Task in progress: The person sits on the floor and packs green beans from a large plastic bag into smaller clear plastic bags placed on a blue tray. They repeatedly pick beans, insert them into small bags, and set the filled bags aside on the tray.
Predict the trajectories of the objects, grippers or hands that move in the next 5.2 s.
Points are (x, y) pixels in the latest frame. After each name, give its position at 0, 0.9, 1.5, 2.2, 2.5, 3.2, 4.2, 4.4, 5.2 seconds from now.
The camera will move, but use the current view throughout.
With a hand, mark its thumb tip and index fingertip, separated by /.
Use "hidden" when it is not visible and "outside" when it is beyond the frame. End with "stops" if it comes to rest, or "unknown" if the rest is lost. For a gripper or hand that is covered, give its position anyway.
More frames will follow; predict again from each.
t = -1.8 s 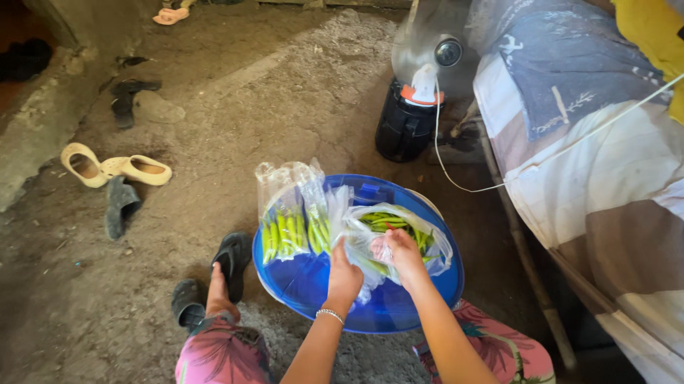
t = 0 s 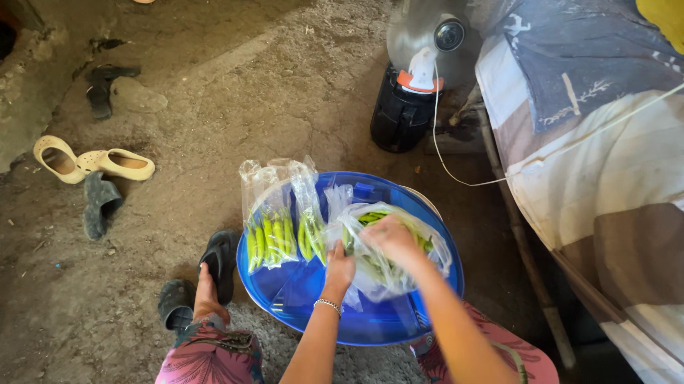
small clear plastic bag: hidden (352, 243) (353, 248) (347, 249) (344, 245) (334, 234) (326, 231) (325, 237) (314, 243)
large plastic bag of green beans: (391, 247) (396, 239) (398, 233) (404, 250) stops
left hand: (347, 254)/(338, 237) (357, 258)/(345, 240) (348, 244)/(336, 240) (344, 244)/(341, 242) (338, 249)/(335, 248) (327, 251)/(317, 235) (319, 244)/(306, 233) (328, 247)/(322, 245) (298, 244)/(293, 232)
right hand: (368, 235)/(376, 227) (364, 227)/(377, 216) (386, 213)/(384, 216) (360, 241)/(356, 228) (365, 251)/(366, 240) (352, 240)/(351, 240) (334, 240)/(337, 240) (334, 243)/(347, 246) (321, 261)/(322, 257)

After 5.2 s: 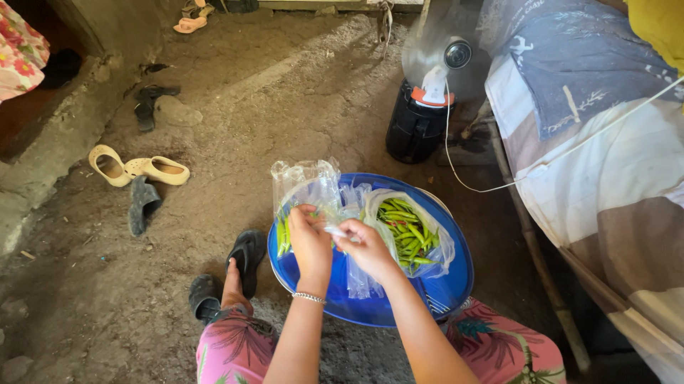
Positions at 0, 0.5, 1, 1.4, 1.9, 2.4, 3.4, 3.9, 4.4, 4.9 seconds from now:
small clear plastic bag: (331, 223) (352, 222) (353, 218) (337, 218) (350, 217) (345, 221) (346, 225) (340, 214) (337, 215) (343, 221)
green bean: hidden hidden hidden hidden hidden hidden hidden hidden (388, 220) (335, 223)
left hand: (318, 223)/(313, 211) (341, 227)/(339, 220) (363, 234)/(347, 222) (328, 221)/(316, 212) (346, 225)/(331, 217) (341, 223)/(332, 217) (337, 232)/(333, 231) (334, 225)/(325, 222) (332, 223)/(328, 223) (351, 236)/(349, 231)
right hand: (337, 240)/(338, 237) (358, 222)/(362, 201) (367, 214)/(375, 201) (348, 233)/(354, 207) (359, 226)/(368, 213) (353, 232)/(350, 232) (340, 255)/(343, 232) (406, 217)/(406, 213) (406, 212)/(410, 212) (365, 237)/(365, 236)

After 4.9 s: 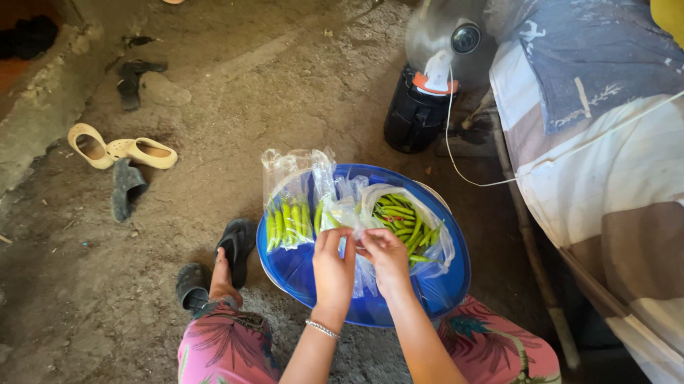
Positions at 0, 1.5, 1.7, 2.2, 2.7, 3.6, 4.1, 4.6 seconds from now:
small clear plastic bag: (341, 219) (303, 208) (300, 205) (301, 210) (311, 217) (318, 209) (322, 209) (315, 212)
left hand: (350, 237)/(348, 231) (302, 216)/(302, 214) (298, 213)/(296, 211) (308, 217)/(304, 217) (318, 226)/(314, 226) (292, 212)/(313, 202) (305, 208)/(318, 201) (305, 210)/(309, 208)
right hand: (364, 236)/(364, 234) (384, 214)/(378, 210) (399, 208)/(395, 204) (420, 215)/(422, 209) (332, 231)/(335, 228) (343, 230)/(346, 226) (349, 214)/(350, 210) (422, 186)/(421, 185)

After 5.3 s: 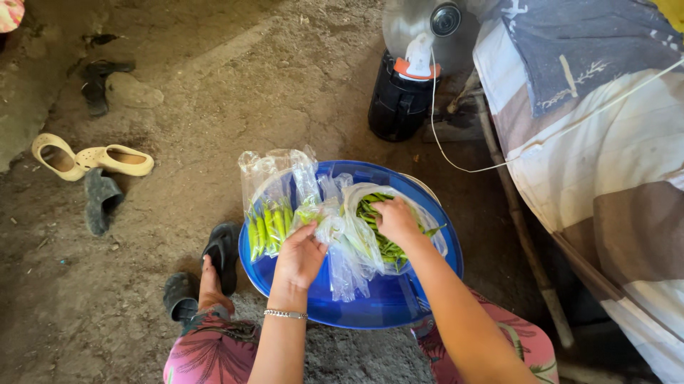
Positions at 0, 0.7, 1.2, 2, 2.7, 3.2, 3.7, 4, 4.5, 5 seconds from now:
small clear plastic bag: (317, 220) (313, 212) (314, 215) (305, 220) (309, 220) (305, 222) (297, 216) (300, 215) (303, 220) (288, 222)
green bean: hidden (360, 230) (307, 225) hidden hidden hidden hidden hidden hidden hidden
green bean: hidden hidden hidden hidden (412, 221) (369, 232) (344, 229) (343, 232) hidden hidden
left hand: (310, 223)/(314, 212) (311, 223)/(308, 195) (329, 236)/(318, 199) (281, 213)/(295, 204) (283, 215)/(300, 203) (285, 216)/(301, 204) (289, 214)/(298, 197) (305, 220)/(293, 195) (299, 219)/(299, 200) (270, 218)/(277, 204)
right hand: (379, 215)/(373, 203) (389, 237)/(388, 236) (344, 235)/(342, 232) (408, 212)/(409, 208) (446, 221)/(444, 214) (413, 244)/(412, 235) (388, 240)/(385, 233) (378, 244)/(375, 236) (353, 244)/(357, 238) (428, 226)/(423, 217)

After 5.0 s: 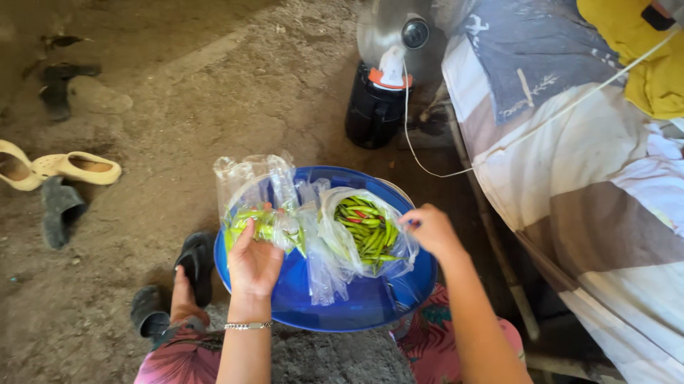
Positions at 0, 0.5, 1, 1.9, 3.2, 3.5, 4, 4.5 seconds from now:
small clear plastic bag: (268, 226) (285, 224) (286, 225) (277, 228) (290, 233) (282, 232) (294, 229) (291, 233)
green bean: hidden (395, 216) (338, 229) (316, 234) hidden hidden hidden hidden
left hand: (250, 222)/(257, 208) (269, 219)/(275, 207) (276, 228)/(272, 209) (270, 227)/(262, 212) (273, 220)/(276, 215) (259, 219)/(270, 215) (278, 222)/(277, 211) (276, 223)/(279, 215)
right hand: (406, 228)/(401, 220) (403, 207)/(401, 200) (347, 234)/(347, 228) (335, 248)/(334, 237) (321, 245)/(323, 232) (408, 189)/(408, 185) (392, 234)/(398, 234) (384, 239)/(394, 227)

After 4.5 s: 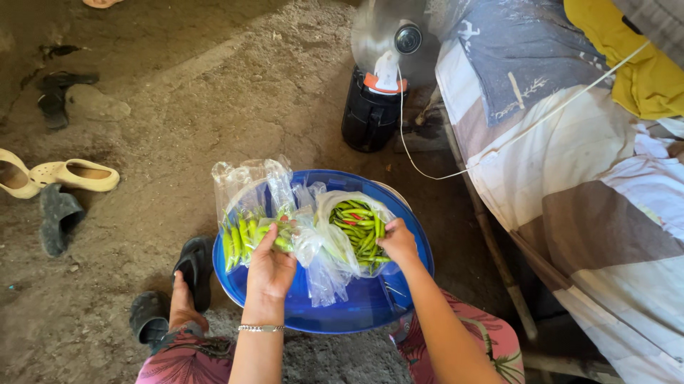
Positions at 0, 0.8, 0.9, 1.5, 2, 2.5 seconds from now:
green bean: (382, 228) (342, 233) (331, 232) (306, 220) hidden hidden
left hand: (272, 226)/(274, 217) (266, 225)/(269, 217) (268, 225)/(271, 214) (282, 225)/(278, 210) (306, 230)/(297, 222) (286, 226)/(288, 224)
right hand: (378, 240)/(388, 229) (365, 235)/(363, 238) (355, 239)/(352, 240) (334, 235)/(333, 233) (325, 233)/(333, 237) (324, 234)/(321, 225)

